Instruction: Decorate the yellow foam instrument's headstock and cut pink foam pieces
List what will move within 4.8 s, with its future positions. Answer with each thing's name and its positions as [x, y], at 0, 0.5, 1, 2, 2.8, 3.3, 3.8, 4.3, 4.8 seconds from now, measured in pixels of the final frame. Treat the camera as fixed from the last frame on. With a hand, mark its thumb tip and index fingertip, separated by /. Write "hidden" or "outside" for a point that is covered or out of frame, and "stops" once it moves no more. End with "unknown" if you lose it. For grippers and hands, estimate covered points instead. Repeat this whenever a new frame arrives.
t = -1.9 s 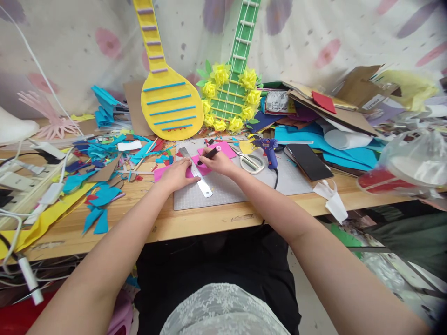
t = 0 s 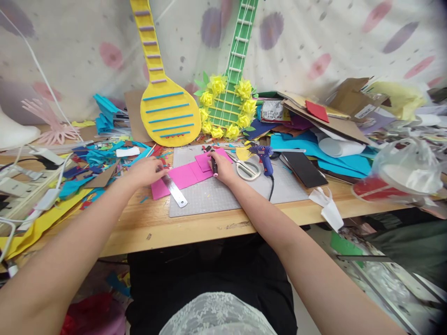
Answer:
metal ruler: [169, 183] hidden hidden [123, 186] stops
black marker pen: [213, 165] [213, 165] [194, 149] [180, 151] stops
large pink foam strip: [184, 177] [184, 177] [184, 177] [185, 176] [172, 174] [183, 168] [193, 163] [190, 164] [193, 167]
white-handled scissors: [244, 167] [244, 167] [244, 167] [244, 167] [244, 167] [241, 163] [235, 164] [227, 165] [218, 163]
left hand: [169, 172]/[165, 170] [160, 173]/[161, 166] [160, 162]/[162, 159] [188, 166]/[187, 162] [178, 165]/[176, 165] unknown
right hand: [211, 165]/[207, 157] [213, 169]/[206, 156] [206, 155]/[201, 144] [231, 160]/[229, 156] [219, 162]/[213, 157] [239, 160]/[238, 157] unknown

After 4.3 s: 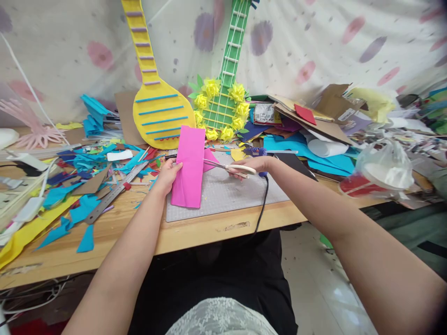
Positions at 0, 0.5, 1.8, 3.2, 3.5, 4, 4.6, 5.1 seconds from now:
large pink foam strip: [189, 167] [192, 170] [192, 172] [191, 175] [191, 176] [192, 178] [193, 182] [193, 183]
white-handled scissors: [230, 167] [220, 166] [227, 166] [227, 165] [227, 165] [226, 166] [219, 165] [219, 166]
left hand: [186, 163]/[181, 161] [188, 164]/[185, 161] [195, 170]/[185, 162] stops
right hand: [225, 171]/[229, 178] [216, 167]/[220, 179] [220, 169]/[225, 177] [220, 170]/[229, 173] [221, 172]/[230, 172] [221, 172]/[230, 173] [216, 166]/[223, 175] [217, 170]/[224, 174]

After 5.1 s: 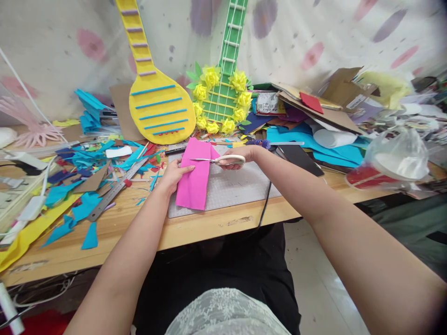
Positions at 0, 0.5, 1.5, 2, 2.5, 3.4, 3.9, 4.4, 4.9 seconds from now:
large pink foam strip: [194, 179] [194, 179] [196, 181] [197, 182] [179, 180] [146, 176] [126, 167] [105, 157] [105, 157]
white-handled scissors: [219, 161] [218, 160] [216, 159] [216, 159] [215, 160] [229, 155] [227, 158] [232, 156] [232, 155]
left hand: [198, 167]/[188, 161] [196, 165]/[189, 160] [193, 163]/[195, 164] [195, 162]/[197, 163] unknown
right hand: [219, 164]/[226, 168] [217, 165]/[226, 167] [213, 162]/[221, 169] [214, 163]/[222, 168] [211, 164]/[222, 167] [230, 159]/[236, 153] [231, 159]/[232, 156] [236, 158]/[235, 155] [237, 158]/[236, 154]

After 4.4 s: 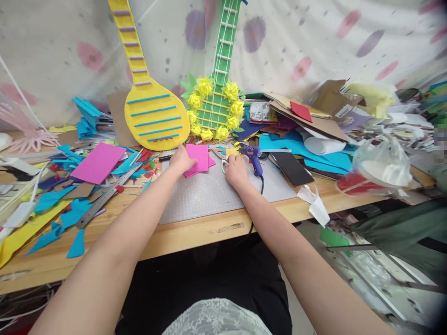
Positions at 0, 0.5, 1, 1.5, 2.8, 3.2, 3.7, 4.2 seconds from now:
black marker pen: [166, 158] [165, 158] [160, 145] [173, 155] [208, 153] [204, 147] [198, 141] [190, 140]
left hand: [196, 162]/[186, 150] [185, 158]/[180, 148] [159, 155]/[155, 147] [176, 160]/[177, 162] [169, 140]/[168, 137] [193, 158]/[190, 155] [199, 177]/[197, 166] [184, 172]/[185, 165]
right hand: [229, 165]/[229, 161] [230, 164]/[229, 161] [225, 163]/[225, 159] [176, 159]/[176, 165] [201, 154]/[202, 157] [201, 155]/[198, 155] [204, 149]/[203, 145] [197, 143]/[197, 141]

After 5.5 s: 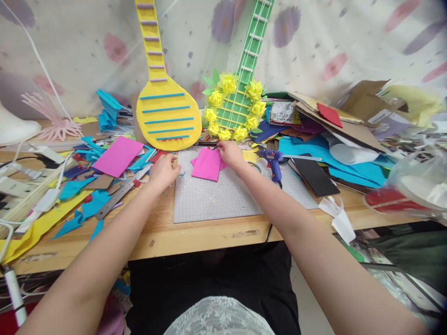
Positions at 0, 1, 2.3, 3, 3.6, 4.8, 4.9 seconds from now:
small pink foam rectangle: [207, 164] [185, 161] [180, 159] [183, 157] [184, 159] [191, 161] [194, 162]
white-handled scissors: [253, 167] [246, 163] [226, 173] [226, 170] [226, 171] [237, 165] [238, 166]
left hand: [179, 165]/[177, 160] [185, 162]/[185, 158] [173, 158]/[178, 152] [176, 158]/[182, 151] [181, 159]/[183, 152] [189, 162]/[191, 156] [192, 163]/[193, 158]
right hand: [221, 147]/[218, 147] [249, 162]/[249, 159] [218, 168]/[220, 184] [214, 166]/[220, 181] [215, 168]/[221, 182] [239, 168]/[242, 167] [240, 169]/[242, 167]

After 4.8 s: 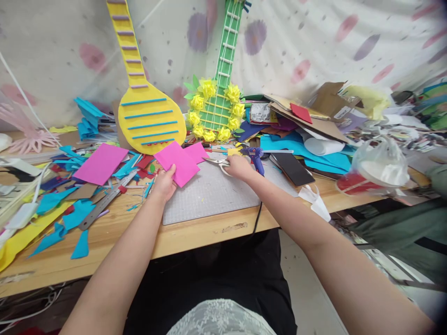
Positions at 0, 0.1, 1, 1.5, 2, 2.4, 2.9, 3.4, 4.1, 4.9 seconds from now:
small pink foam rectangle: [196, 153] [196, 153] [191, 166] [192, 167] [199, 162] [198, 155] stops
small pink foam rectangle: [177, 163] [180, 164] [174, 163] [172, 164] [182, 163] [170, 161] [167, 162] [163, 161] [162, 162] [169, 159]
white-handled scissors: [221, 164] [222, 165] [234, 166] [234, 166] [234, 166] [227, 165] [226, 161] [212, 167] [212, 166] [206, 165]
left hand: [175, 165]/[176, 158] [178, 165]/[179, 160] [177, 164]/[182, 162] [173, 162]/[180, 161] [185, 167]/[184, 166] [168, 165]/[167, 160] [166, 165]/[165, 159] [162, 164]/[159, 157] [161, 164]/[158, 157] [167, 161]/[168, 156]
right hand: [225, 166]/[227, 166] [225, 167]/[228, 165] [200, 169]/[201, 164] [202, 170]/[203, 165] [199, 165]/[200, 162] [240, 166]/[236, 164] [229, 167]/[230, 161] [212, 152]/[207, 178] [214, 149]/[205, 179] [209, 151]/[200, 177]

